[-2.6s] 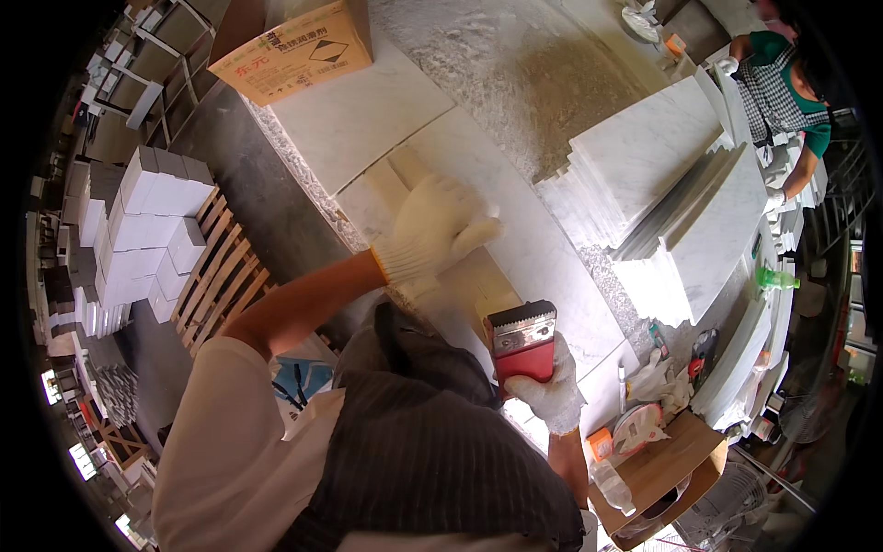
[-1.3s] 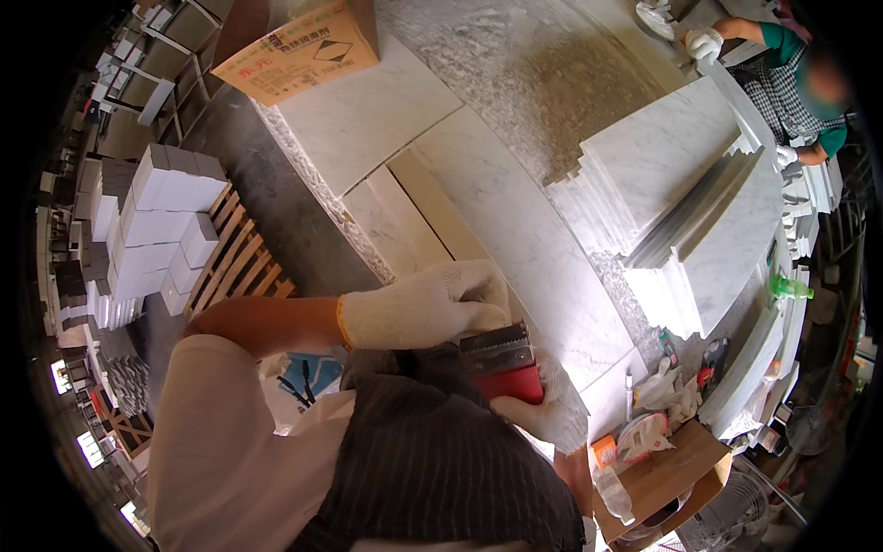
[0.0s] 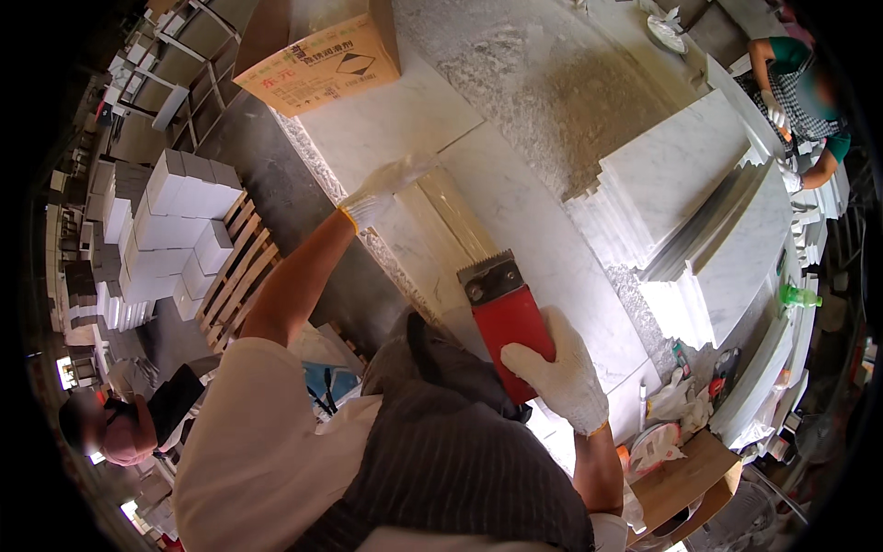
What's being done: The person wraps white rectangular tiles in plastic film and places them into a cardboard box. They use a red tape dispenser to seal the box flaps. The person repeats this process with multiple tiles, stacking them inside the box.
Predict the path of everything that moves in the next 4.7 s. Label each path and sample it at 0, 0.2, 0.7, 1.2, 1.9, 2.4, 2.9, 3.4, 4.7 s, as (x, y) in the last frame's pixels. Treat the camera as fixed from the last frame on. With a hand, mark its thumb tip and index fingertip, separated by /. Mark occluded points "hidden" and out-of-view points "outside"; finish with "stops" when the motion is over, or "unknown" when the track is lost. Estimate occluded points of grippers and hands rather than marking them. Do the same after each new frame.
red tape dispenser: (505, 320) (506, 320) (497, 312) (559, 408) (586, 459) (594, 422) (615, 435) stops
long white tile box: (441, 248) (440, 249) (453, 284) (473, 301) (510, 335) (500, 322) (496, 322) (506, 309) (450, 325)
left hand: (417, 161)/(420, 153) (402, 207)/(398, 176) (428, 245)/(478, 191) (441, 285)/(500, 230) (569, 436)/(607, 423) (566, 435)/(569, 424) (584, 356)/(598, 324) (466, 165)/(465, 158) (399, 206)/(420, 214)
right hand: (507, 349)/(522, 320) (508, 349)/(523, 316) (502, 335)/(512, 304) (573, 440)/(578, 406) (594, 474)/(600, 468) (577, 428)/(590, 433) (609, 424)/(619, 409) (604, 404)/(612, 384) (534, 308)/(521, 299)

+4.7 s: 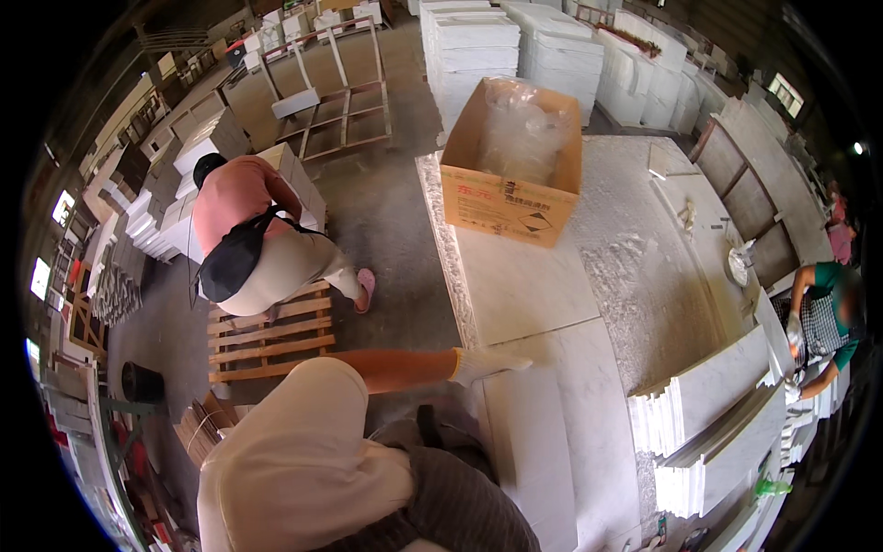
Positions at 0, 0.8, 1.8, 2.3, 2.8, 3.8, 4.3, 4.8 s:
long white tile box: (527, 462) (523, 460) (508, 323) (508, 252) (515, 267) (535, 254) stops
white marble tile: (720, 384) (720, 384) (720, 384) (720, 384) (720, 384) (720, 384) (703, 383) (699, 370)
left hand: (528, 361)/(530, 370) (537, 385)/(530, 388) (428, 258)/(434, 271) (415, 248)/(428, 259) (408, 254)/(412, 266) (634, 376)/(641, 365) (681, 358)/(669, 343) (699, 319)/(686, 325)
right hand: (581, 467)/(569, 457) (563, 535)/(554, 522) (609, 356)/(594, 358) (614, 243)/(609, 253) (613, 265)/(616, 268) (611, 442)/(630, 453) (651, 431)/(681, 436) (633, 453)/(659, 445)

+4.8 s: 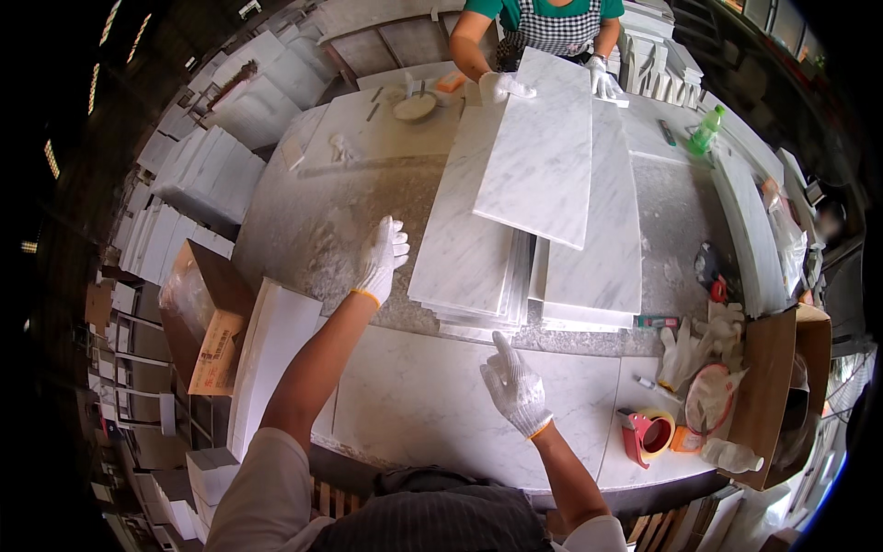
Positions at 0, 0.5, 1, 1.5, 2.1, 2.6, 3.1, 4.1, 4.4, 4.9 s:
white marble tile: (462, 228) (472, 209) (467, 204) (468, 218) (386, 346) (447, 428) (449, 406) (474, 394) stops
clear plastic film sheet: hidden hidden hidden hidden hidden hidden hidden (194, 291) (194, 287) (168, 284)
left hand: (387, 219)/(402, 227) (432, 261)/(415, 243) (433, 243)/(408, 235) (426, 244)/(427, 256) (297, 433)/(302, 425) (398, 408)/(386, 397) (386, 363)/(379, 357) (195, 298)/(193, 310) (166, 274)/(167, 273) (136, 221)/(136, 218)
right hand: (484, 371)/(501, 332) (486, 358)/(510, 323) (445, 339)/(468, 300) (485, 324)/(492, 301) (443, 368)/(448, 344) (504, 459)/(495, 449) (504, 442)/(498, 432) (462, 426)/(466, 437) (467, 428)/(471, 439) (481, 430)/(483, 439)

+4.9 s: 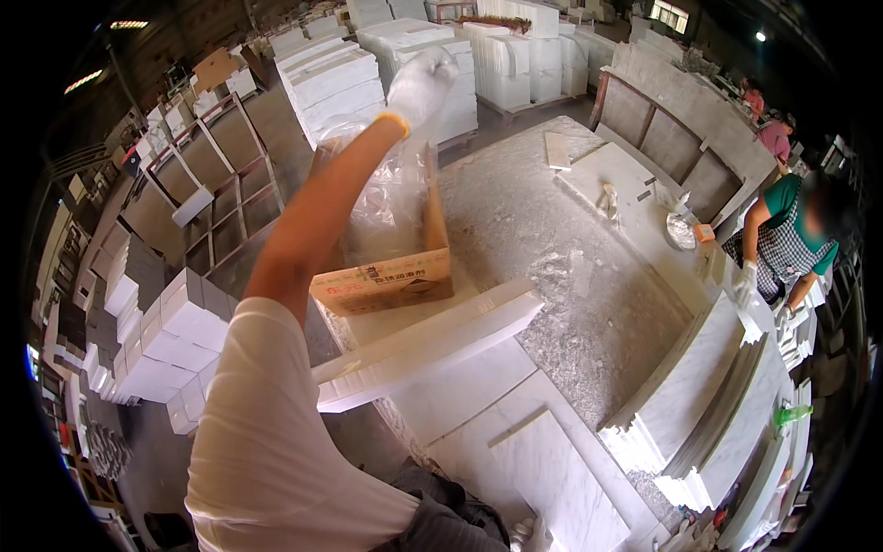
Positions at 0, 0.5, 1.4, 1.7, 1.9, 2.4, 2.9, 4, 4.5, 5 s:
clear plastic film sheet: (400, 159) (561, 175) (438, 486) (455, 502) (485, 507) (501, 517) (536, 509) (534, 512) stops
left hand: (438, 59)/(439, 55) (630, 322)/(629, 327) (527, 551)/(533, 549) outside/(529, 551) (518, 550)/(534, 549) (527, 468)/(524, 460) (616, 525)/(625, 521) (510, 436)/(510, 404) (511, 439)/(500, 419) (500, 420)/(493, 413)
right hand: (536, 512)/(523, 516) (542, 513)/(529, 523) (546, 521)/(533, 514) (541, 513)/(531, 516) (553, 520)/(546, 522) (566, 541)/(558, 536) outside (598, 537)/(623, 538) (610, 538)/(630, 536) (617, 539)/(610, 542)

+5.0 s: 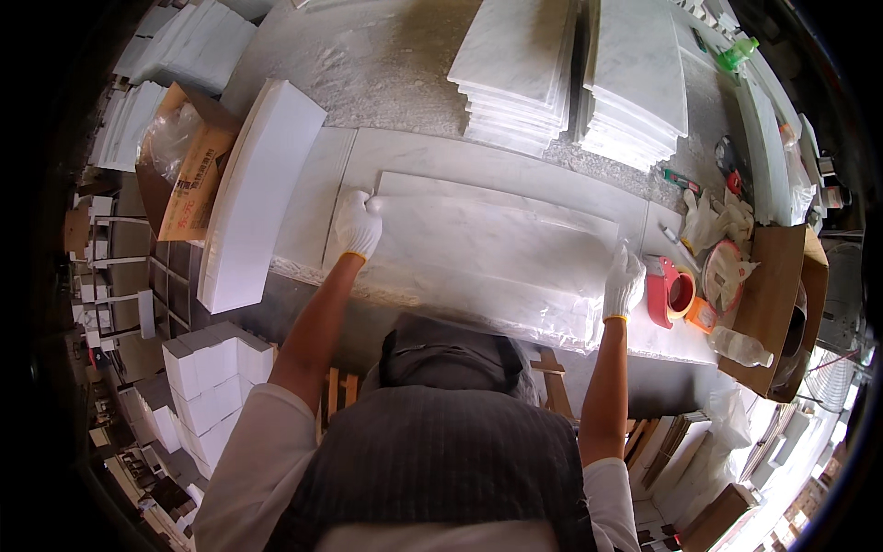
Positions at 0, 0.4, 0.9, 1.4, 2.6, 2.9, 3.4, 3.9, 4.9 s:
left hand: (373, 199)/(366, 199) (372, 193)/(354, 184) (383, 194)/(373, 193) (379, 182)/(369, 183) (376, 188)/(367, 188) (370, 192)/(361, 191) (545, 278)/(558, 254) (541, 276)/(556, 250) (441, 311)/(453, 278)
right hand: (618, 249)/(616, 259) (606, 256)/(612, 267) (610, 252)/(613, 262) (614, 244)/(616, 261) (617, 242)/(620, 256) (615, 238)/(619, 250) (617, 239)/(621, 245) (557, 264)/(564, 240) (596, 255)/(609, 231)

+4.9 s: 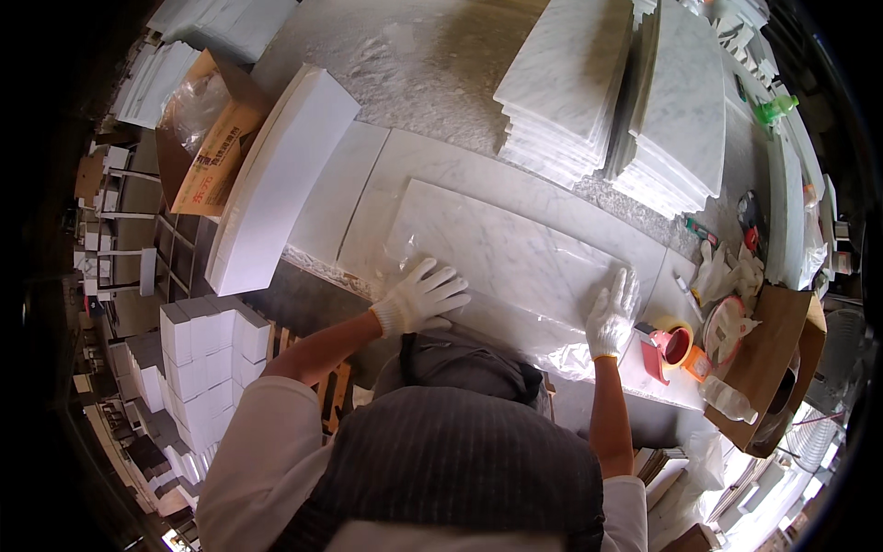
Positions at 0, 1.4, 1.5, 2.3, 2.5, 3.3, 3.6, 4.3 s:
clear plastic film sheet: (497, 287) (511, 272) stops
white marble tile: (568, 66) (568, 66) (561, 59) (535, 53) (462, 69) (523, 275) (508, 273) (506, 273)
left hand: (448, 326)/(465, 296) (546, 76)/(540, 39) (547, 60)/(521, 25) (549, 31)/(541, 39) (439, 46)/(439, 50) (421, 283)/(438, 269) (460, 273)/(495, 271) (483, 285)/(497, 282)
right hand: (607, 292)/(624, 271) (592, 302)/(616, 281) (592, 304)/(616, 282) (596, 301)/(618, 279) (594, 298)/(616, 277) (634, 293)/(633, 280) (639, 292)/(640, 268) (607, 293)/(636, 268)

